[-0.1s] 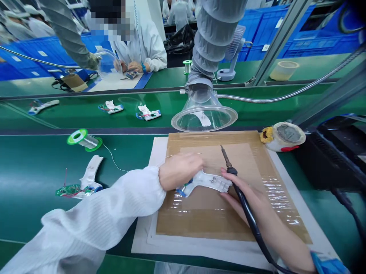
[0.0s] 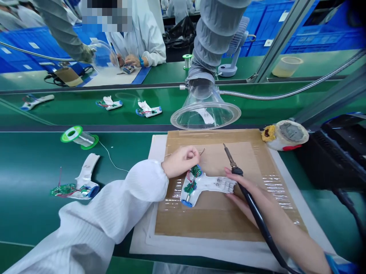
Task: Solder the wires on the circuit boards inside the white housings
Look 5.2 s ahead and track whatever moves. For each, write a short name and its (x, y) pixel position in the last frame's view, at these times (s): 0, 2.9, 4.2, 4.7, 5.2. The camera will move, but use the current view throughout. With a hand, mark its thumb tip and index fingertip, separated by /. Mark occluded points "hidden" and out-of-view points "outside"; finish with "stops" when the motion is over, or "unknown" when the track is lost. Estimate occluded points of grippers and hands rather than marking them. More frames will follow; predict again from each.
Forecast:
white plastic housing with circuit board: (202, 184) (206, 182) (208, 176) (210, 176) (210, 178)
black soldering iron: (245, 190) hidden (271, 194) (261, 196) (252, 192)
left hand: (200, 159)/(197, 163) (190, 149)/(189, 150) (205, 175)/(207, 180) stops

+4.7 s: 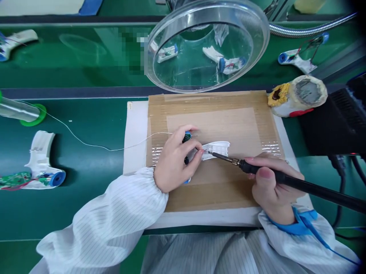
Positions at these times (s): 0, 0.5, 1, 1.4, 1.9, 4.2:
white plastic housing with circuit board: (203, 151) (203, 153) (203, 155) (205, 155) (205, 155) (174, 169)
black soldering iron: (266, 173) (253, 168) (242, 164) (271, 166) (274, 167) (302, 166)
left hand: (199, 150)/(201, 154) (199, 150)/(201, 155) (201, 152)/(201, 157) (201, 151)/(203, 155) (202, 151)/(203, 155) (181, 190)/(205, 175)

